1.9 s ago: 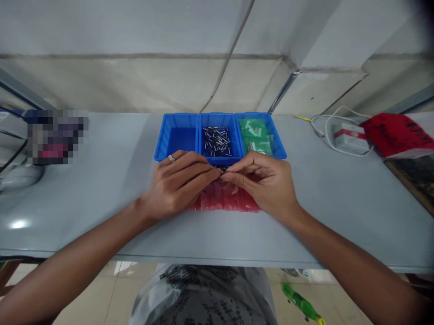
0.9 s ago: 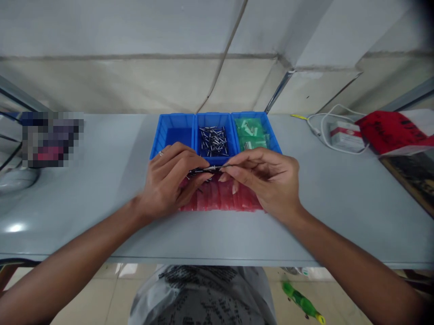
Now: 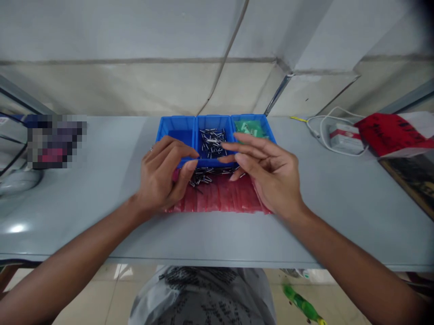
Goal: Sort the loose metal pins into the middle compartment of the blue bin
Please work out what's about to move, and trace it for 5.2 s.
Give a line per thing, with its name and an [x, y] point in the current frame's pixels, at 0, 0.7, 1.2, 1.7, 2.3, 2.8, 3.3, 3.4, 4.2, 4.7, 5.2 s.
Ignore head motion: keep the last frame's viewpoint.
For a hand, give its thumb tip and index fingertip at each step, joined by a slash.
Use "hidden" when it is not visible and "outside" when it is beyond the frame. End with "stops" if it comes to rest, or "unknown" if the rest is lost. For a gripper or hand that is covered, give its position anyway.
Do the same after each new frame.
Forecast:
left hand: [195, 163]/[199, 161] [199, 165]/[205, 158] [203, 170]/[211, 158] [203, 173]/[211, 167] [207, 179]/[212, 174] [207, 176]/[210, 171] [208, 176]/[209, 174] [209, 178]/[210, 175] [200, 166]/[202, 164] [213, 181]/[212, 176] [208, 172]/[203, 171]
right hand: [238, 158]/[236, 139] [236, 179]/[222, 176] [231, 175]/[217, 172] [230, 175]/[217, 177] [225, 178]/[223, 176] [227, 178]/[227, 171] [227, 177]/[227, 172] [227, 177]/[228, 172] [218, 183]/[208, 180] [222, 177]/[217, 171] [226, 175]/[224, 169]

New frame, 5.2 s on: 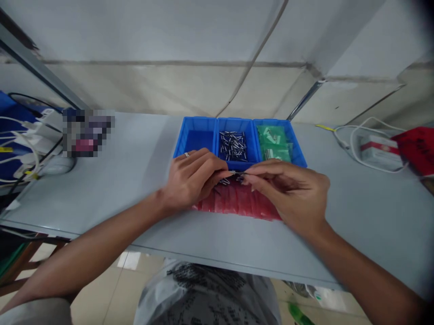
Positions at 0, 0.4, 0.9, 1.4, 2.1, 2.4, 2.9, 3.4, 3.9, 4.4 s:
small metal pin: hidden hidden hidden hidden [236, 172] [240, 166] [245, 166] [241, 169] [235, 172] [238, 168]
left hand: [231, 174]/[226, 172] [232, 180]/[229, 175] [226, 175]/[224, 171] [208, 158]/[211, 156] [208, 156]/[210, 154] [207, 156]/[209, 154] [209, 159]/[213, 156] [228, 179]/[242, 171] [239, 180]/[226, 175] [232, 168]/[228, 166]
right hand: [249, 178]/[249, 173] [253, 177]/[255, 171] [255, 171]/[257, 164] [236, 187]/[222, 181] [248, 176]/[241, 172] [253, 172]/[244, 168] [259, 171]/[252, 171] [250, 180]/[243, 174] [245, 179]/[244, 171] [259, 171]/[257, 164]

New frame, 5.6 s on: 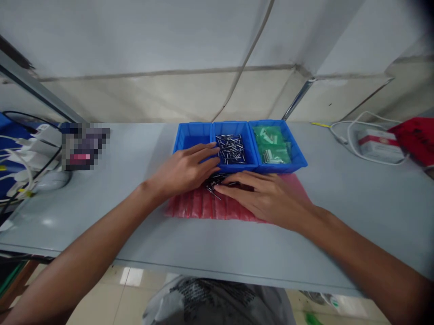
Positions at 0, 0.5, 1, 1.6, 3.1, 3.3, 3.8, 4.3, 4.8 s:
small metal pin: hidden hidden [231, 178] hidden [239, 178] [236, 167] hidden hidden hidden
left hand: [217, 171]/[220, 163] [215, 171]/[220, 164] [221, 173]/[226, 168] [228, 190]/[241, 181] [221, 183]/[220, 180] [219, 178]/[218, 169] [211, 164]/[210, 164] [220, 172]/[221, 168] [222, 175]/[221, 173]
right hand: [240, 193]/[219, 188] [235, 189]/[226, 187] [244, 181]/[236, 180] [244, 185]/[250, 171] [252, 184]/[255, 177] [257, 172]/[259, 164] [243, 188]/[229, 184] [246, 182]/[236, 171] [246, 182]/[248, 173]

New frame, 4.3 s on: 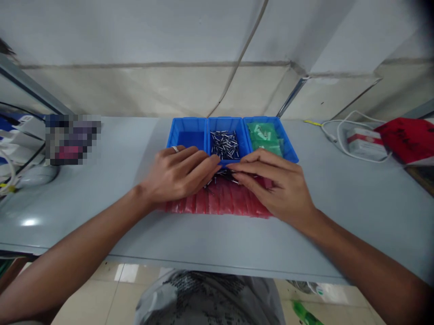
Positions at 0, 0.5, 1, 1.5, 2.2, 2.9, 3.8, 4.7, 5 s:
left hand: [213, 167]/[214, 163] [214, 170]/[214, 167] [217, 171]/[215, 166] [205, 152]/[212, 140] [200, 159]/[215, 156] [205, 160]/[217, 158] [221, 183]/[227, 172] [210, 162]/[202, 166] [209, 158]/[212, 144]
right hand: [238, 177]/[228, 166] [238, 177]/[240, 168] [243, 170]/[243, 166] [251, 164]/[241, 155] [239, 186]/[229, 184] [239, 186]/[226, 185] [235, 175]/[237, 160] [256, 154]/[253, 142] [263, 162]/[250, 157]

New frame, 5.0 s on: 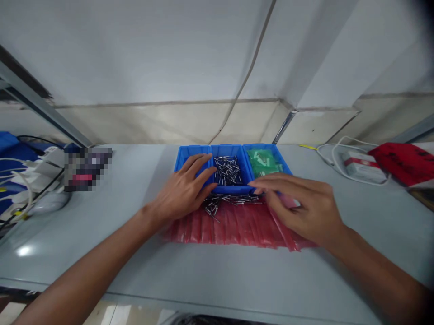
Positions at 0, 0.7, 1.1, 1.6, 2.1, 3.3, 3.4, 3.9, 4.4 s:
left hand: [213, 184]/[215, 170] [214, 193]/[219, 177] [222, 201]/[226, 186] [224, 212]/[232, 209] [220, 199]/[218, 197] [210, 189]/[196, 202] [213, 192]/[200, 202] [222, 201]/[225, 197] [213, 187]/[216, 186]
right hand: [264, 189]/[251, 185] [246, 205]/[231, 201] [250, 199]/[245, 199] [237, 215]/[241, 204] [250, 204]/[251, 199] unknown

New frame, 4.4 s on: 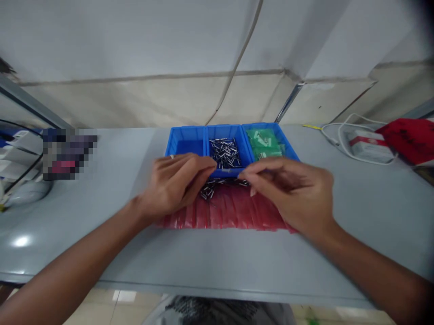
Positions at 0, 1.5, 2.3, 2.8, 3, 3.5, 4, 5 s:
small metal pin: hidden hidden hidden hidden hidden [222, 176] [233, 187] hidden
left hand: [208, 169]/[212, 167] [215, 180]/[214, 177] [212, 177]/[210, 179] [209, 170]/[198, 175] [209, 172]/[199, 178] [212, 177]/[199, 185] [218, 187]/[219, 187] [202, 165]/[208, 165]
right hand: [248, 176]/[249, 170] [238, 174]/[239, 174] [244, 177]/[242, 174] [245, 190]/[229, 185] [245, 187]/[227, 180] [245, 186]/[226, 177] [242, 188]/[248, 183] [258, 187]/[248, 187]

